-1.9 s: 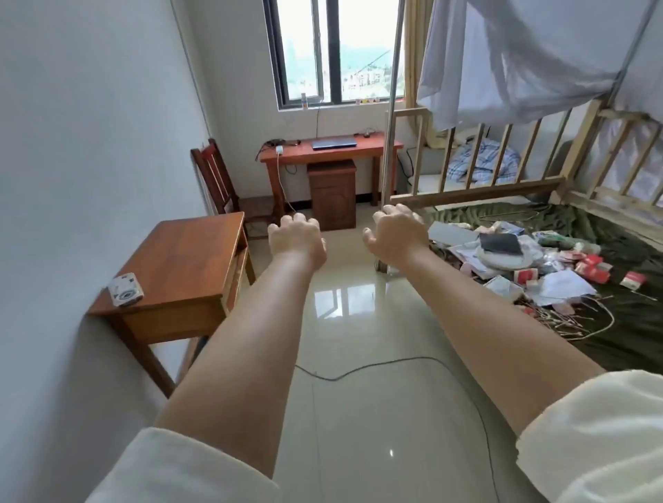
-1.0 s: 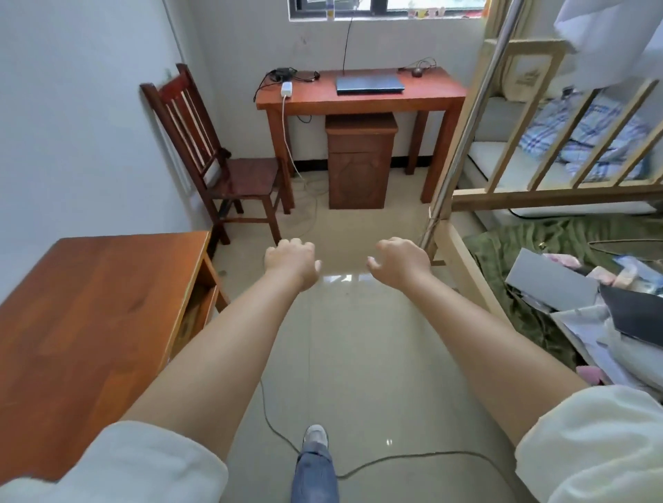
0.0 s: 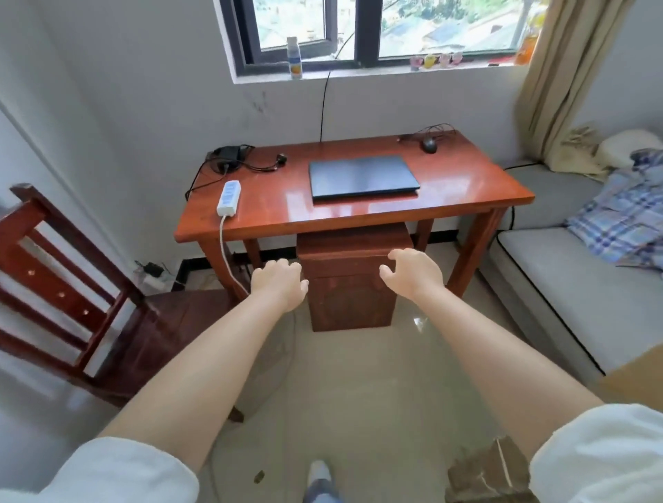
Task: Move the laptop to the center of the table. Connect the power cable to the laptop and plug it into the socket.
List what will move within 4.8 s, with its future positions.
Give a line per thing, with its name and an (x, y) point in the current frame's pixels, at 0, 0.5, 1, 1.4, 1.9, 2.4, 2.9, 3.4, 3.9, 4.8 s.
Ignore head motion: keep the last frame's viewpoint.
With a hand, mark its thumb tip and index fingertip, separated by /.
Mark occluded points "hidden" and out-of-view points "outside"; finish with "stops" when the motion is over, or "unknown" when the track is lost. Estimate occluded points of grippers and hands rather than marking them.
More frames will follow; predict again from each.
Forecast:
black power cord with three-pin plug: (280, 161) (280, 161) (280, 161) (280, 161) (280, 161) (280, 161) (281, 159) (279, 177) (278, 190) (278, 190)
black charger cable with barrel connector: hidden (269, 169) (269, 169) (269, 169) (269, 169) (269, 169) (269, 169) (269, 169) (271, 172) (295, 169)
left hand: (305, 277)/(292, 271) (321, 184)/(314, 187) (320, 174)/(307, 179) (314, 171)/(301, 184) (311, 172)/(298, 184) (305, 168)/(293, 165) (268, 165)/(267, 166) (261, 181)/(262, 183) (265, 172)/(265, 171) (290, 166)/(290, 169)
right hand: (383, 262)/(390, 252) (383, 178)/(387, 181) (391, 167)/(405, 167) (383, 166)/(399, 168) (381, 164)/(396, 166) (346, 170)/(348, 164) (304, 169)/(309, 163) stops

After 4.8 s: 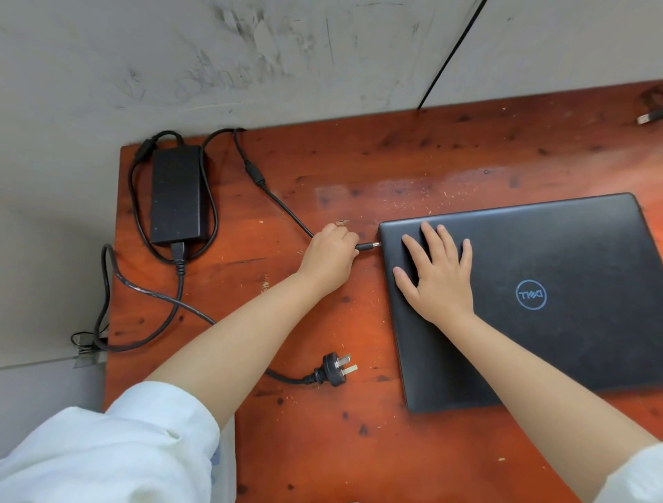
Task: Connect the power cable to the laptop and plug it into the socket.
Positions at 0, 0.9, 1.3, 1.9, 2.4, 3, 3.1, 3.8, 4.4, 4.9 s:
black power cord with three-pin plug: (333, 369) (333, 369) (332, 367) (242, 373) (171, 394) (159, 405) (173, 399) (180, 417) (186, 402) (199, 435)
left hand: (353, 243)/(350, 237) (354, 266)/(357, 255) (314, 351)/(308, 331) (252, 376)/(226, 353) (170, 381)/(177, 361) (178, 364)/(150, 388) (186, 362)/(170, 372) (193, 370)/(173, 395) (213, 361)/(200, 358) (198, 358)/(197, 357)
right hand: (398, 270)/(407, 240) (398, 268)/(409, 240) (399, 264)/(406, 235) (404, 293)/(409, 272) (304, 370)/(308, 346) (307, 366)/(308, 345) (306, 367)/(308, 345) (306, 367)/(308, 347) (306, 365)/(308, 344) (304, 364)/(306, 330)

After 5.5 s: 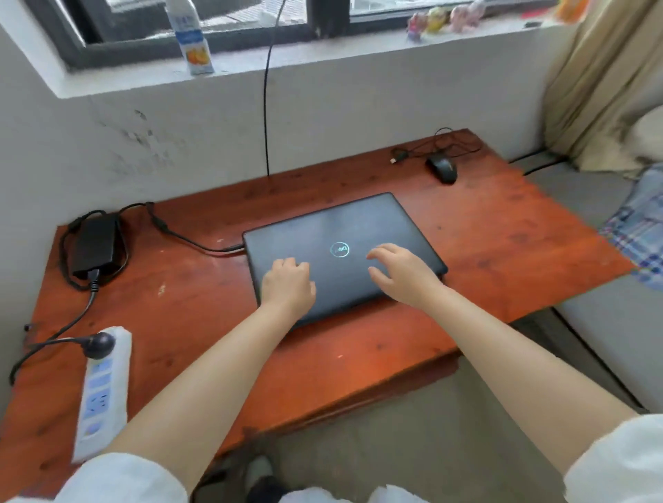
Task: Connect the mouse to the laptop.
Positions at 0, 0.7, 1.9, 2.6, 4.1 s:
left hand: (308, 279)/(300, 268) (387, 200)/(375, 196) (379, 223)/(357, 215) stops
right hand: (372, 265)/(368, 253) (479, 183)/(475, 180) (425, 216)/(422, 210) (417, 216)/(415, 208) (443, 177)/(451, 159)

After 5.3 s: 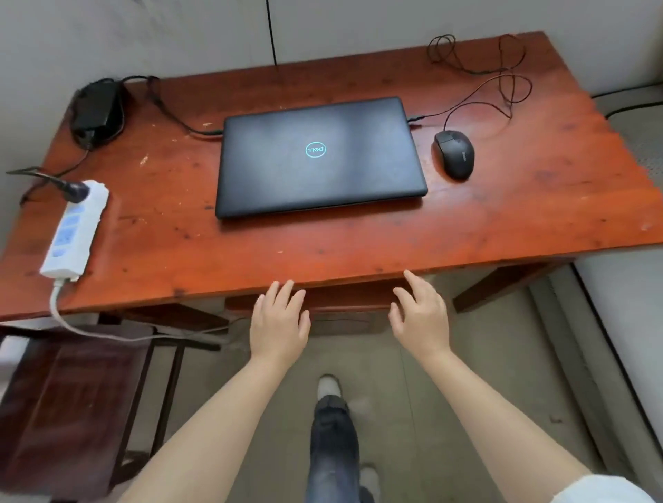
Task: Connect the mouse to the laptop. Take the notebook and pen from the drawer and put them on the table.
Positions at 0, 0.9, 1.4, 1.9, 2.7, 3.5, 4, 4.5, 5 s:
red wooden drawer: hidden (315, 339) (317, 341) (319, 375) (311, 410) (307, 418) stops
gray notebook with clasp: hidden hidden hidden (315, 361) (315, 361) (325, 333) (328, 328) (321, 349) (299, 379)
black and silver pen: hidden hidden hidden hidden (326, 334) (326, 332) (360, 329) (365, 353) (347, 375)
left hand: (303, 313)/(299, 292) (284, 315)/(242, 304) (277, 322)/(241, 304) (260, 340)/(239, 330) (292, 379)/(278, 369) (304, 342)/(290, 328) (307, 334)/(294, 324) (310, 366)/(294, 325) (277, 400)/(281, 386)
right hand: (398, 314)/(398, 301) (359, 303)/(399, 304) (359, 304)/(399, 303) (397, 328)/(412, 326) (350, 371)/(367, 365) (340, 334)/(342, 325) (350, 336)/(365, 330) (347, 346)/(358, 353) (330, 369)/(338, 373)

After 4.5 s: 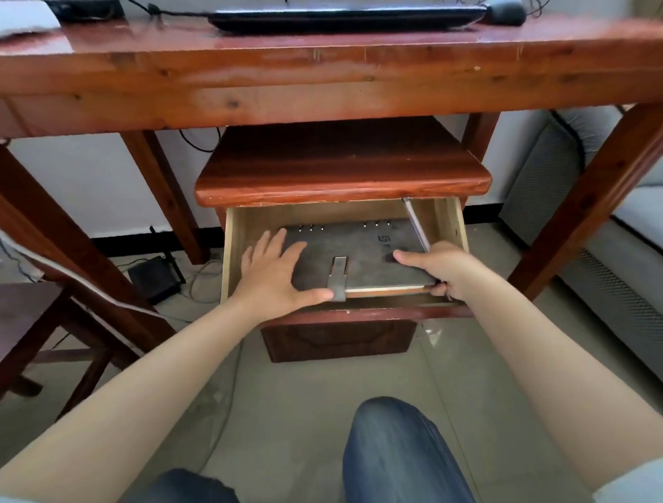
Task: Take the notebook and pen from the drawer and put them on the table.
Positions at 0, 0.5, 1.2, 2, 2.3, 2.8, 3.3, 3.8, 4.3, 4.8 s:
red wooden drawer: (347, 306) (347, 306) (347, 306) (349, 295) (349, 258) (348, 229) (347, 225) hidden hidden hidden
gray notebook with clasp: (347, 259) (319, 270) (332, 169) (330, 172) (332, 168) (332, 164) (327, 167) (331, 193) outside (115, 17)
black and silver pen: (425, 241) (410, 241) (418, 268) (369, 367) (357, 303) (350, 256) (426, 193) (504, 94) outside outside
left hand: (328, 293)/(303, 234) (272, 338)/(282, 298) (325, 206)/(326, 162) (313, 203)/(319, 167) (310, 197)/(315, 163) (304, 193)/(315, 165) (292, 199)/(299, 168) (268, 164)/(249, 157) outside (74, 1)/(37, 26)
right hand: (389, 256)/(407, 266) (372, 260)/(385, 272) (397, 276)/(424, 307) (373, 357)/(370, 322) (367, 307)/(370, 270) (350, 254)/(353, 218) (394, 174)/(389, 193) (431, 169)/(434, 156) outside (166, 6)/(177, 27)

